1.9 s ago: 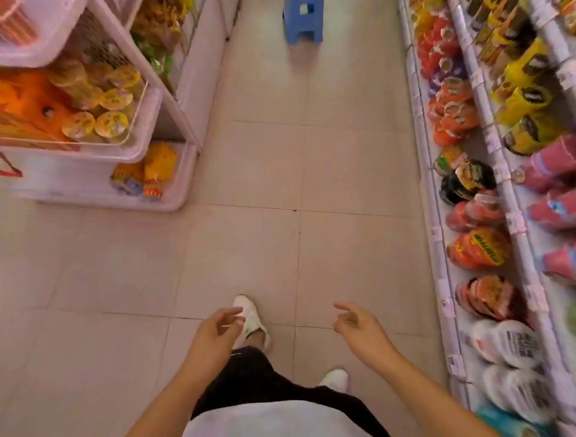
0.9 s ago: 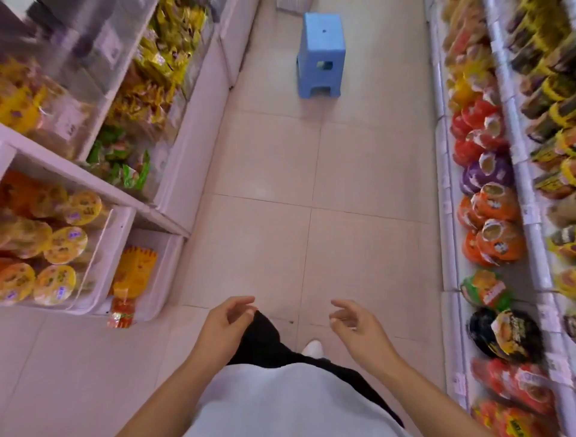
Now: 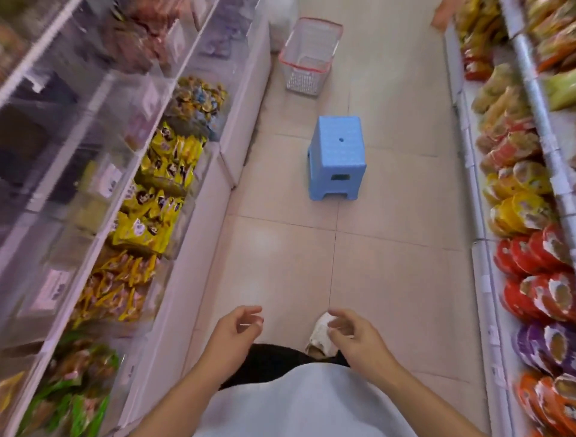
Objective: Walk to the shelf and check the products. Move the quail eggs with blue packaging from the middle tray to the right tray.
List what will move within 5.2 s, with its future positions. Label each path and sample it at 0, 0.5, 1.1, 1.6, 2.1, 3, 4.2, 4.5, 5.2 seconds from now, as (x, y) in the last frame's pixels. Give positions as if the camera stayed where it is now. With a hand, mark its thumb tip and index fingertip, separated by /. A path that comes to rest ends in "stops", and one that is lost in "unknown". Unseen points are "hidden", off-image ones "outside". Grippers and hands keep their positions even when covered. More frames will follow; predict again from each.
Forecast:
blue-wrapped quail egg: hidden hidden hidden hidden hidden hidden (191, 91) (194, 78) (206, 60)
blue-wrapped quail egg: hidden hidden hidden hidden hidden (211, 101) (199, 104) (192, 83) (212, 65)
left hand: (261, 324)/(266, 311) (250, 172)/(252, 162) (229, 74)/(228, 66) (218, 61)/(214, 55) (212, 90)/(203, 92) (214, 102)/(199, 93) (204, 103)/(194, 99) (193, 78)/(190, 77) (203, 80)/(199, 77)
right hand: (331, 333)/(327, 315) (312, 171)/(309, 163) (284, 77)/(280, 75) (242, 33)/(239, 39) (229, 51)/(220, 60) (223, 93)/(216, 91) (203, 96)/(193, 93) (193, 75)/(195, 80) (202, 58)/(199, 60)

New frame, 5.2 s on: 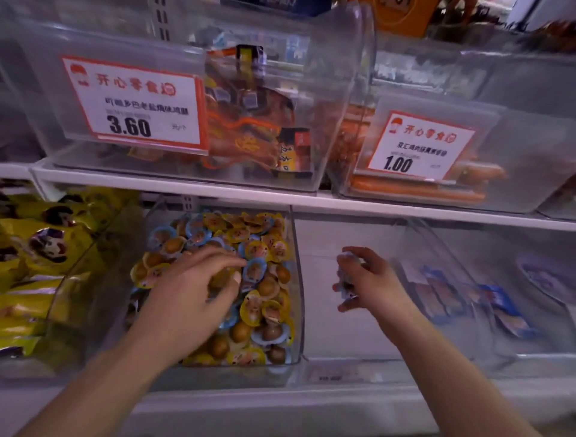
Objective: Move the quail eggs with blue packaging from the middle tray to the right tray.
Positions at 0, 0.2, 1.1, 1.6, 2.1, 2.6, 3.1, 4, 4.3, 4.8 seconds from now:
blue-wrapped quail egg: (347, 268) (330, 306) hidden hidden hidden hidden hidden hidden hidden hidden
blue-wrapped quail egg: (347, 287) (313, 309) hidden hidden hidden hidden hidden hidden hidden hidden
blue-wrapped quail egg: hidden hidden hidden hidden (255, 260) (232, 304) (233, 296) (322, 289) (327, 299) hidden
blue-wrapped quail egg: hidden hidden hidden (220, 296) (212, 306) hidden hidden (304, 262) (308, 263) hidden
left hand: (239, 274)/(250, 261) (221, 289)/(222, 277) (238, 324)/(227, 284) (208, 273)/(214, 274) (224, 317)/(228, 282) (200, 291)/(217, 278) (189, 312)/(210, 280) (278, 258)/(271, 212) (215, 291)/(227, 286) (194, 332)/(197, 307)
right hand: (339, 254)/(335, 252) (324, 264)/(329, 258) (244, 297)/(243, 278) (233, 273)/(224, 269) (238, 266)/(237, 244) (207, 314)/(204, 290) (202, 310)/(210, 275) (294, 260)/(293, 255) (332, 270)/(325, 266) (209, 333)/(201, 302)

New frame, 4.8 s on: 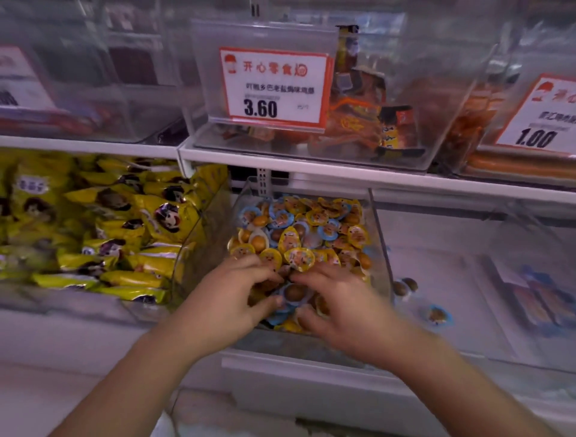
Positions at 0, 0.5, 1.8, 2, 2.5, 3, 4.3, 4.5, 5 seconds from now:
blue-wrapped quail egg: (295, 293) (290, 288) (414, 268) (412, 291) hidden hidden hidden hidden hidden
blue-wrapped quail egg: hidden hidden hidden hidden hidden hidden (256, 212) (260, 226) hidden
left hand: (283, 301)/(285, 281) (276, 308)/(280, 279) (313, 258)/(314, 235) (319, 275)/(319, 248) (293, 268)/(295, 265) (289, 247)/(286, 224) (302, 249)/(302, 230) (268, 221)/(278, 218) (253, 261)/(268, 253)
right hand: (298, 305)/(288, 276) (271, 301)/(272, 268) (404, 240)/(400, 245) (411, 246)/(410, 226) (297, 251)/(295, 217) (309, 237)/(301, 224) (440, 230)/(423, 225) (390, 218)/(373, 208) (254, 214)/(264, 199)

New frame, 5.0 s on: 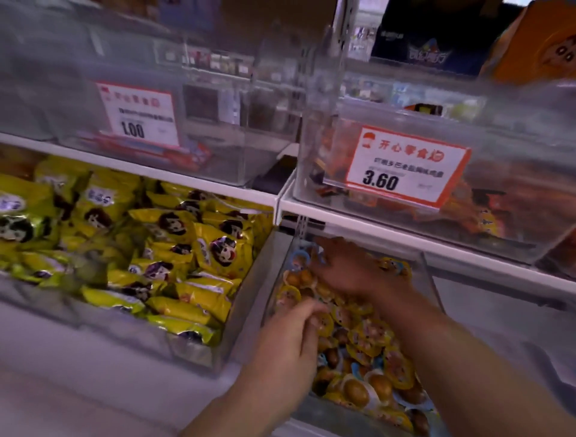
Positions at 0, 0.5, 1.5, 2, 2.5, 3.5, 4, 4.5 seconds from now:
blue-wrapped quail egg: hidden hidden (348, 296) (409, 290) (456, 330) hidden hidden hidden
blue-wrapped quail egg: (315, 255) (325, 259) (424, 312) (432, 309) (497, 327) hidden hidden hidden
left hand: (317, 317)/(335, 312) (315, 314)/(323, 300) (360, 309)/(352, 285) (418, 294)/(433, 277) (509, 368)/(466, 281) (250, 347)/(268, 332) (276, 356)/(285, 329) (269, 348)/(276, 333)
right hand: (306, 260)/(315, 245) (312, 267)/(319, 259) (411, 310)/(410, 292) (420, 308)/(406, 302) (467, 324)/(461, 314) (337, 361)/(313, 332) (315, 330)/(318, 326) (300, 354)/(291, 312)

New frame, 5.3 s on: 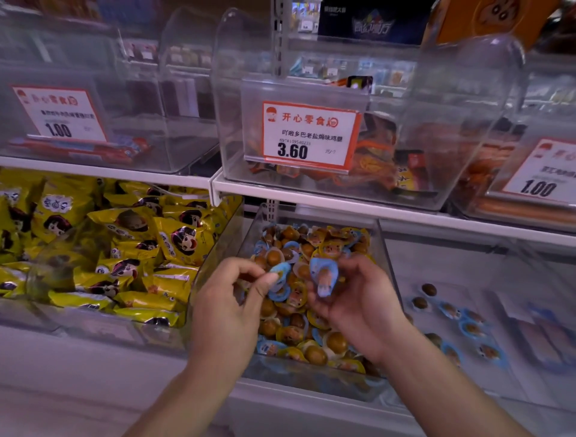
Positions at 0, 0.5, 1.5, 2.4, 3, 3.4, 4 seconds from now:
blue-wrapped quail egg: (324, 275) (414, 273) hidden hidden hidden hidden hidden
blue-wrapped quail egg: (279, 275) (434, 269) hidden hidden hidden hidden hidden
blue-wrapped quail egg: hidden hidden hidden (281, 275) (295, 267) (336, 275) hidden
left hand: (272, 272)/(263, 277) (341, 295)/(348, 268) (296, 304)/(289, 279) (272, 276)/(278, 265) (308, 262)/(308, 255) (346, 277)/(339, 252) (314, 302)/(305, 288)
right hand: (333, 262)/(317, 265) (408, 268)/(404, 256) (303, 277)/(290, 250) (298, 272)/(296, 251) (342, 256)/(337, 245) (333, 256)/(315, 256) (434, 262)/(430, 252)

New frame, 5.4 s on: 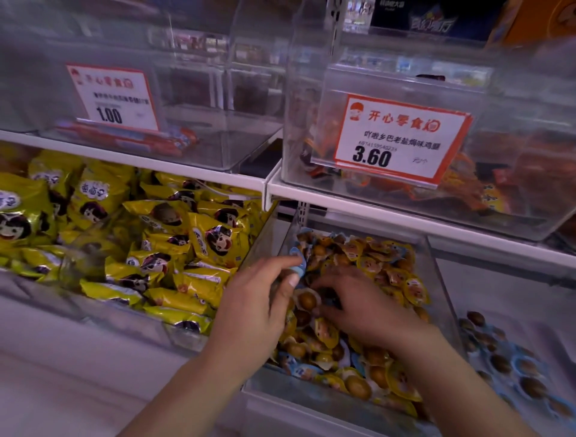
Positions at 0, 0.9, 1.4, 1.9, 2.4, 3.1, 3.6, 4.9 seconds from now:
blue-wrapped quail egg: (295, 266) (308, 270) (416, 324) hidden hidden hidden hidden hidden
blue-wrapped quail egg: hidden (332, 287) (415, 331) hidden hidden hidden hidden hidden
blue-wrapped quail egg: hidden hidden hidden hidden hidden (339, 306) (333, 304) (343, 269)
left hand: (293, 273)/(300, 257) (307, 272)/(314, 255) (414, 310)/(418, 275) (392, 311)/(399, 304) (281, 292)/(297, 288) (317, 332)/(290, 319) (308, 299)/(307, 299) (305, 281)/(303, 259)
right hand: (310, 307)/(304, 286) (326, 285)/(335, 285) (405, 277)/(382, 278) (538, 364)/(538, 380) (457, 293)/(437, 280) (330, 312)/(324, 298) (320, 308)/(308, 288) (356, 266)/(346, 261)

